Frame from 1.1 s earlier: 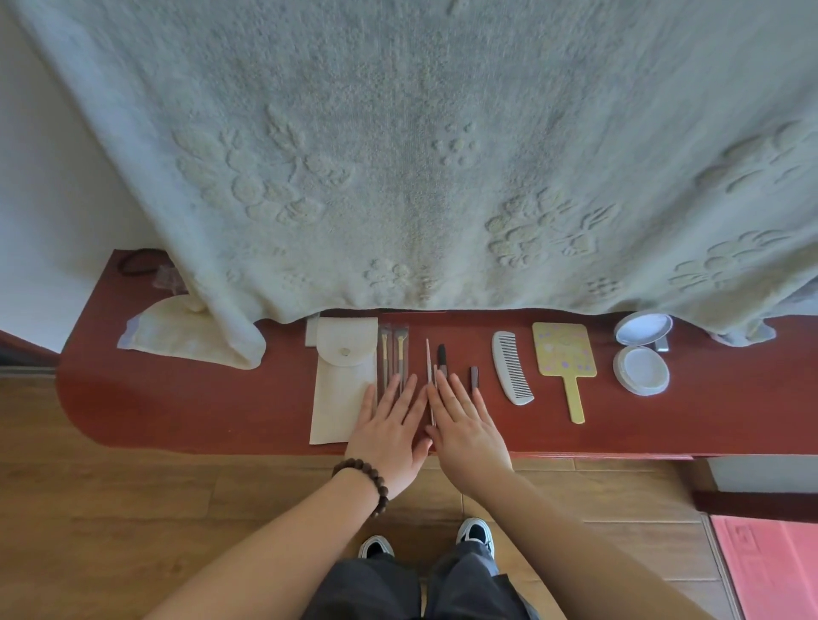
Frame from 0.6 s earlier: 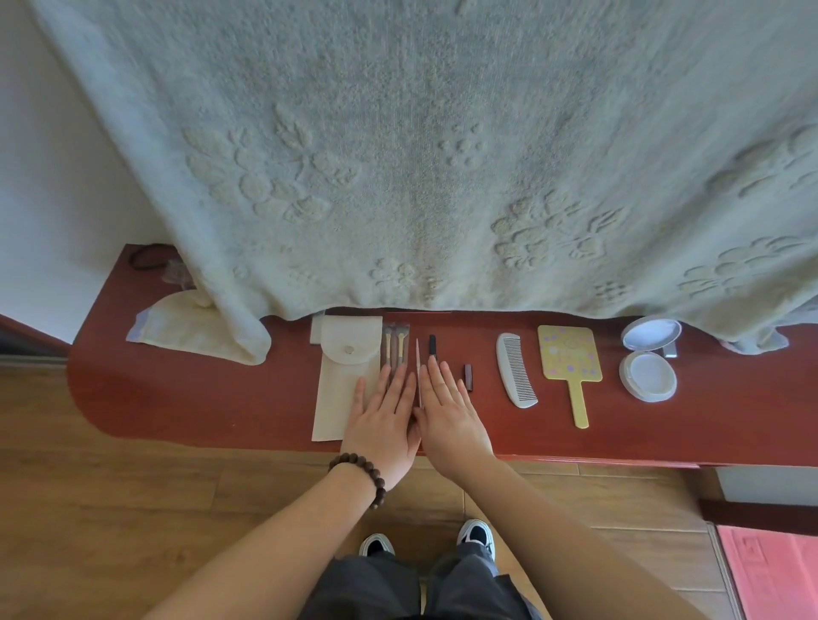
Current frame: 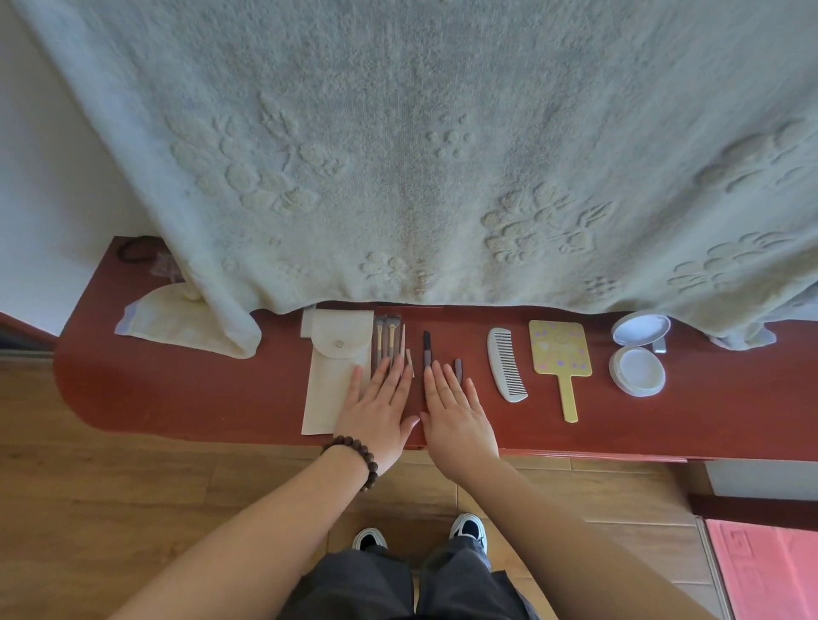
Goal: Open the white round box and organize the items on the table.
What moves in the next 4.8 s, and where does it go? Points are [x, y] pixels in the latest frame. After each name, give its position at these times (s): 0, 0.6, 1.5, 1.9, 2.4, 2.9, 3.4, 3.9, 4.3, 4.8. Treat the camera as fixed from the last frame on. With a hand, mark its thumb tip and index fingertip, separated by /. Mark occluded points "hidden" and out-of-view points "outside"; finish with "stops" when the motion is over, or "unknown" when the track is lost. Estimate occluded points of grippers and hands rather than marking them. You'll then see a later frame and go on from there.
white round compact box: [638, 354] [638, 354] [638, 354] [638, 354] [638, 354] [631, 352] [579, 348] stops
yellow hand mirror: [561, 360] [561, 360] [561, 360] [563, 358] [515, 361] stops
white comb: [505, 366] [505, 366] [504, 362] [487, 367] [461, 364] [462, 363] [463, 362] stops
short dark pencil cap: [459, 371] [447, 366] [426, 361] [425, 362] [425, 362] [425, 362] [425, 362] [425, 362] hidden hidden
left hand: [419, 406]/[409, 359] [432, 408]/[427, 359] [437, 405]/[427, 354] [477, 402]/[467, 350] [479, 412]/[469, 364] [490, 410]/[468, 364] [489, 406]/[467, 360] [494, 416]/[473, 363] [458, 400]/[435, 351] [410, 397]/[401, 354]
right hand: [424, 403]/[431, 361] [440, 405]/[446, 356] [478, 400]/[502, 361] [519, 383]/[551, 347] [492, 393]/[517, 358] [610, 383]/[654, 354] [555, 385]/[592, 356] [502, 406]/[514, 365] [491, 401]/[501, 358] [409, 390]/[410, 351]

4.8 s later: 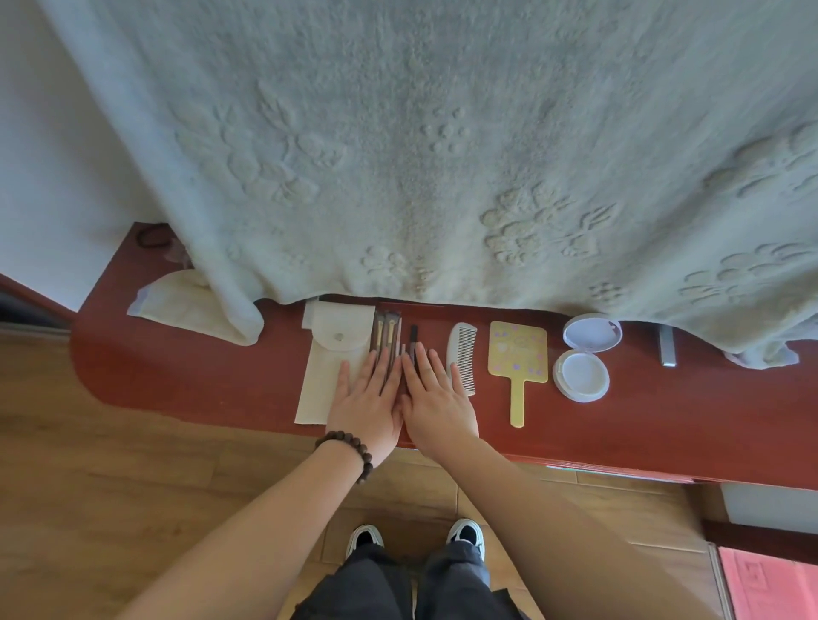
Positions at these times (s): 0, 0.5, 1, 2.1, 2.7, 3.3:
black makeup pencil: [413, 348] [423, 345] [434, 347] [436, 351] [430, 357] [430, 354]
left hand: [404, 393]/[397, 351] [411, 395]/[400, 350] [417, 393]/[394, 351] [424, 403]/[405, 358] [435, 397]/[426, 354] [429, 392]/[423, 348]
right hand: [403, 386]/[407, 347] [410, 387]/[417, 347] [422, 389]/[428, 347] [433, 397]/[433, 353] [437, 406]/[437, 362] [430, 391]/[440, 350]

